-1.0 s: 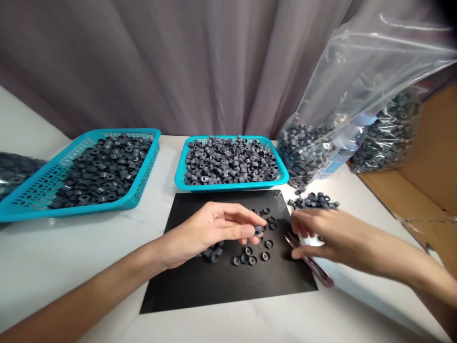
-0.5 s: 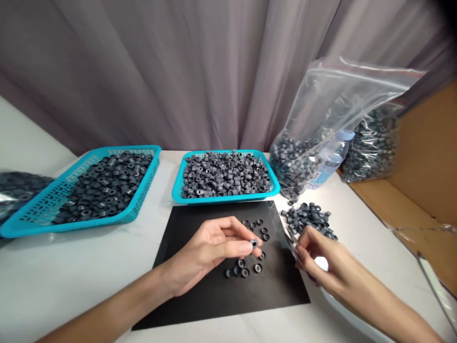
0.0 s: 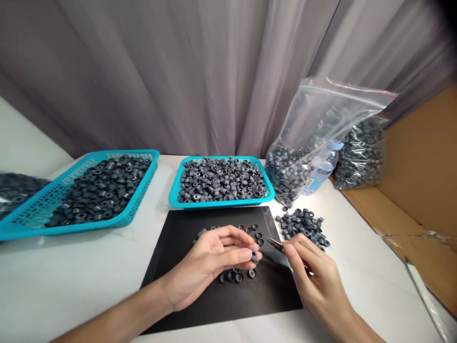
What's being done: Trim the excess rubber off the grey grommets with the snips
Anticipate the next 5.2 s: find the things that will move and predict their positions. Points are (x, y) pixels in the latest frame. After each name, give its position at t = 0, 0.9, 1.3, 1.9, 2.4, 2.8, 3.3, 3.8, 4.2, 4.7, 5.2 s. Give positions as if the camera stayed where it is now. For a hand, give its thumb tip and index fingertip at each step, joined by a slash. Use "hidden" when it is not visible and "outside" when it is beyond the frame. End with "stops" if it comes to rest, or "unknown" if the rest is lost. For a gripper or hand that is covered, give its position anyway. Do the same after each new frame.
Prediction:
pink-handled snips: (286, 252) (279, 258) (278, 261) (280, 265) (286, 274) stops
grey rubber grommet: (254, 257) (258, 256) (261, 257) (263, 262) (269, 271) (268, 273) (272, 277) stops
left hand: (255, 251)/(255, 246) (260, 255)/(266, 248) (262, 257)/(268, 250) (263, 260)/(266, 254) (270, 267)/(274, 264) (267, 264)/(269, 266) (271, 268)/(277, 271) (265, 263)/(261, 263) (270, 267)/(269, 269) (271, 270)/(277, 273) (270, 267)/(269, 268)
right hand: (288, 250)/(282, 263) (284, 267)/(274, 242) (286, 270)/(275, 242) (287, 273)/(281, 246) (292, 279)/(288, 252) (294, 278)/(285, 259) (295, 280)/(288, 262) (295, 283)/(288, 253) (294, 279)/(286, 256) (295, 279)/(285, 260) (296, 280)/(289, 256)

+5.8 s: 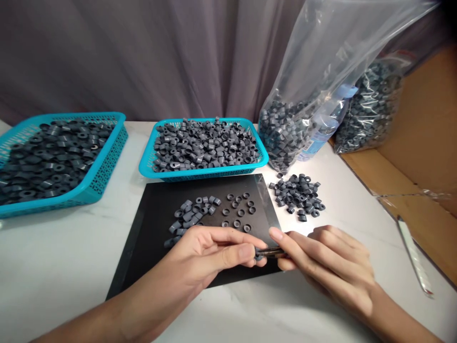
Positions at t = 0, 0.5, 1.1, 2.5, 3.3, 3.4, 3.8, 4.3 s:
grey rubber grommet: (258, 255) (259, 261) (257, 256) (257, 265) (258, 261) (258, 262) (258, 262) (260, 256)
left hand: (257, 247)/(266, 253) (259, 249)/(269, 255) (257, 248)/(260, 249) (258, 257)/(263, 263) (258, 252)/(268, 259) (258, 252)/(268, 259) (257, 252)/(267, 257) (260, 248)/(263, 252)

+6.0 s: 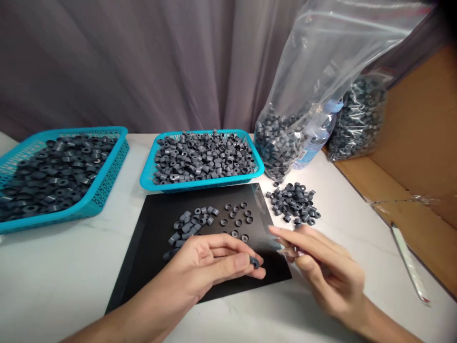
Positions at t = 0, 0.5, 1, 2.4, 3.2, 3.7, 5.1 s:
pink-handled snips: (288, 251) (278, 236) (298, 183) (266, 225) (277, 224) (276, 232) (279, 229)
left hand: (256, 254)/(259, 259) (237, 230)/(237, 226) (161, 243)/(151, 254) (195, 270)/(196, 265) (222, 266)/(232, 256) (191, 263)/(204, 245) (213, 238)/(206, 249)
right hand: (293, 260)/(272, 232) (274, 225)/(260, 222) (285, 183)/(288, 189) (269, 226)/(264, 222) (268, 224)/(275, 224) (274, 222)/(290, 237) (251, 234)/(256, 239)

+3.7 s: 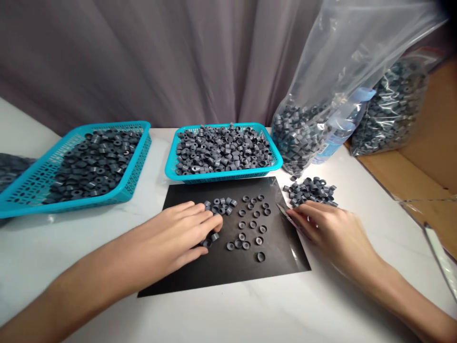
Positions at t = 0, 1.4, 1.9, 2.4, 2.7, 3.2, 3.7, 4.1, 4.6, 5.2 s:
grey rubber grommet: hidden (270, 226) (271, 218) (271, 218) (271, 218) (272, 217) (271, 216) (273, 216) (275, 217) (276, 218)
left hand: (212, 245)/(223, 230) (232, 223)/(225, 233) (229, 218)/(224, 224) (228, 228)/(226, 226) (259, 219)/(263, 216) (269, 219)/(269, 216) (269, 217)/(273, 218) (267, 218)/(274, 222) (269, 217)/(271, 214) (268, 217)/(273, 216)
right hand: (292, 212)/(307, 227) (269, 222)/(274, 227) (279, 229)/(279, 232) (286, 223)/(286, 226) (290, 214)/(289, 217) (274, 222)/(278, 218) (278, 213)/(278, 218) (274, 212)/(275, 217) (314, 177)/(315, 187) (290, 234)/(291, 231)

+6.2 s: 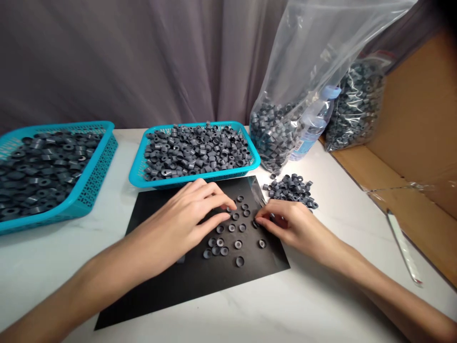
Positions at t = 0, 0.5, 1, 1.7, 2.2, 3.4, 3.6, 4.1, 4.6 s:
left hand: (230, 215)/(236, 214) (190, 259)/(199, 248) (231, 246)/(226, 254) (244, 227)/(247, 233) (235, 230)/(234, 229) (203, 242)/(201, 244) (197, 239)/(209, 236) (197, 238)/(202, 239) (191, 230)/(196, 221)
right hand: (262, 218)/(259, 224) (259, 239)/(257, 244) (259, 232)/(257, 230) (254, 226)/(248, 230) (247, 232)/(244, 229) (261, 205)/(257, 209) (248, 204)/(245, 206) (216, 212)/(213, 211) (206, 200)/(213, 206)

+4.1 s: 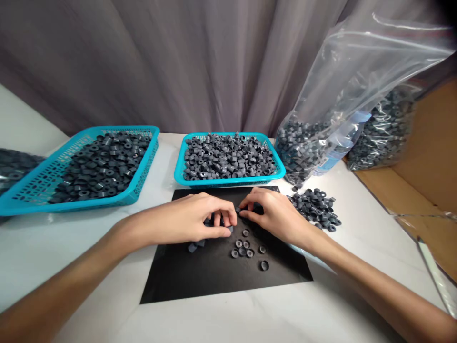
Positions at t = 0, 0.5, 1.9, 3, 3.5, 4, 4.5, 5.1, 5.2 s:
left hand: (233, 231)/(236, 233) (226, 223)/(230, 216) (227, 208)/(225, 213) (241, 204)/(242, 206) (232, 213)/(228, 211) (244, 197)/(240, 194) (241, 196)/(241, 193) (243, 202)/(247, 197) (243, 203)/(248, 197)
right hand: (243, 212)/(241, 210) (243, 199)/(245, 205) (232, 208)/(234, 208) (250, 196)/(246, 201) (262, 179)/(259, 185) (241, 207)/(239, 194) (245, 200)/(243, 198) (253, 191)/(251, 198) (251, 196)/(249, 201)

